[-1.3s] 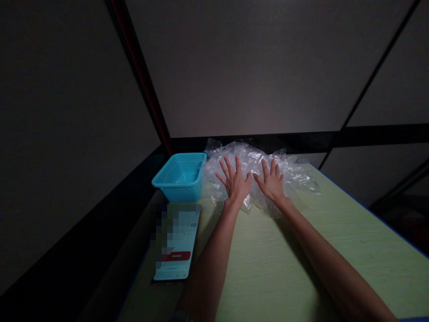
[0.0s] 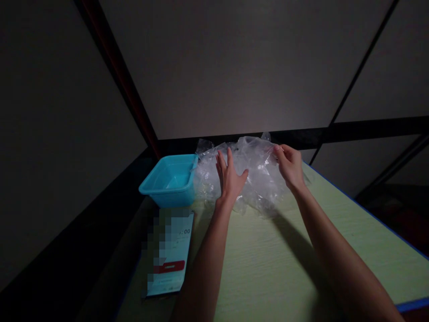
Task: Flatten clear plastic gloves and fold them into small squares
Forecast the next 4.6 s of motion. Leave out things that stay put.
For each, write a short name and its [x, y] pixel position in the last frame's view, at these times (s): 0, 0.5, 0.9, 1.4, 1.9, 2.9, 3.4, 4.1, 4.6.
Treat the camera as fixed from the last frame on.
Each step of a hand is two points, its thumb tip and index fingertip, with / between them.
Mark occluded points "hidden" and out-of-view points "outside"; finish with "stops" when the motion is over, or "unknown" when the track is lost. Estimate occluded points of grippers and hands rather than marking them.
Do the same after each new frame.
clear plastic glove: [258, 168] [256, 173] [241, 168] [271, 187] [260, 254] [258, 258] [260, 267] [264, 268] [267, 274]
left hand: [245, 171]/[228, 149] [243, 153]/[246, 158] [225, 146]/[231, 151] [240, 152]/[245, 162] [251, 224]/[247, 228] [242, 234]/[235, 218] [244, 231]/[236, 223] stops
right hand: [275, 145]/[273, 158] [264, 152]/[270, 164] [250, 173]/[256, 175] [257, 176]/[255, 178] [264, 225]/[255, 218] [253, 195]/[250, 194] [254, 207]/[251, 200] [261, 213]/[267, 214] [265, 228]/[271, 224]

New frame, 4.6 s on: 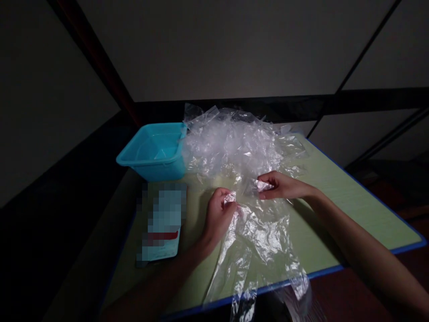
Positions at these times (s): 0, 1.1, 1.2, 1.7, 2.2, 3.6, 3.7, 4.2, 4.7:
clear plastic glove: [260, 240] [263, 210] [264, 209] [268, 240] [260, 235] [267, 240] [268, 240] [264, 243] [269, 243]
left hand: [238, 205]/[232, 197] [203, 196]/[213, 197] [203, 203]/[213, 203] [252, 252]/[263, 242] [282, 310]/[281, 275] [269, 291]/[274, 262] [270, 290]/[275, 263] [255, 276]/[251, 235] [254, 251]/[245, 215]
right hand: [259, 200]/[266, 195] [272, 252]/[265, 258] [265, 258]/[258, 261] [273, 283]/[273, 280] [264, 192]/[258, 184] [266, 168]/[262, 166] [263, 164]/[261, 164] [275, 186]/[267, 172] [270, 212]/[257, 189]

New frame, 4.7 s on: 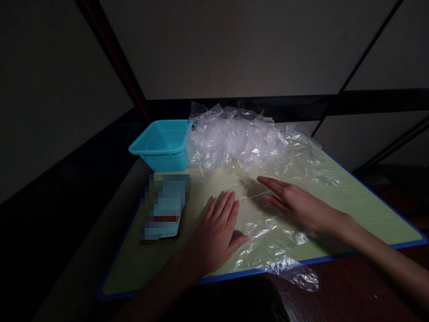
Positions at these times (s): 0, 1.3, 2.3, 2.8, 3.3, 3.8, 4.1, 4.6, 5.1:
clear plastic glove: [261, 231] [255, 226] [253, 222] [256, 223] [253, 223] [250, 223] [250, 223] [250, 219] [251, 218]
left hand: [247, 237]/[241, 204] [239, 229]/[231, 200] [227, 232]/[234, 200] [267, 203]/[255, 178] [259, 204]/[245, 182] [228, 212]/[222, 189] [230, 215]/[225, 191] [229, 205]/[224, 186] [223, 199]/[223, 180]
right hand: [263, 200]/[253, 180] [256, 194]/[243, 178] [270, 204]/[249, 179] [271, 206]/[248, 178] [272, 207]/[248, 178] [271, 206]/[249, 179] [272, 201]/[252, 176] [276, 226]/[264, 189] [278, 227]/[269, 194]

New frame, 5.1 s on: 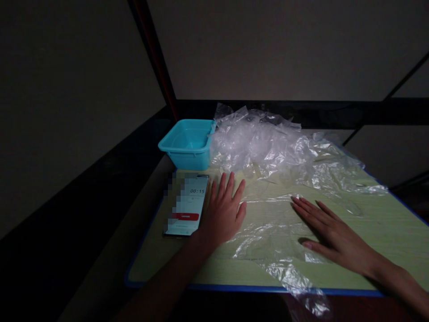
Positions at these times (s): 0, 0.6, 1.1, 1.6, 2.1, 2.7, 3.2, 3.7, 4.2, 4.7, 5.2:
left hand: [244, 204]/[245, 185] [297, 229]/[292, 203] [295, 229]/[291, 206] [276, 229]/[277, 208] [262, 244]/[260, 217] [262, 240]/[258, 210] [303, 257]/[286, 217] [271, 248]/[264, 216] unknown

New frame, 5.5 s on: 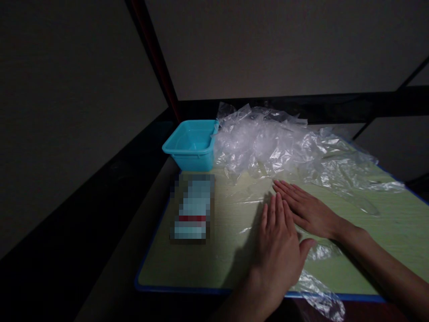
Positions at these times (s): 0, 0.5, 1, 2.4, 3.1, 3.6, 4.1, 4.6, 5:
left hand: [317, 242]/[286, 203] [301, 250]/[268, 207] [265, 243]/[250, 210] [277, 213]/[261, 188] [254, 228]/[242, 201] [255, 226]/[243, 197] [297, 217]/[277, 184] [296, 217]/[276, 184] [290, 218]/[275, 187]

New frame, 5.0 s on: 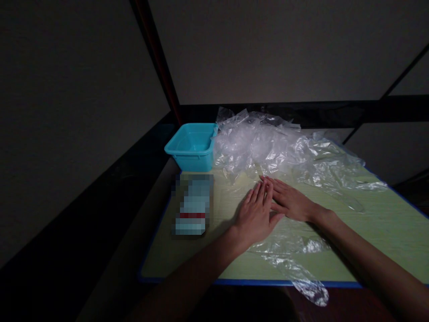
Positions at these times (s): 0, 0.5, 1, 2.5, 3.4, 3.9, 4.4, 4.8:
clear plastic glove: [273, 225] [274, 226] [272, 226] [275, 225] [269, 226] [265, 227] stops
left hand: [284, 215]/[270, 186] [270, 224]/[255, 197] [257, 227]/[249, 202] [289, 211]/[272, 185] [248, 231]/[239, 203] [248, 228]/[237, 202] [247, 223]/[237, 199] [247, 223]/[238, 199]

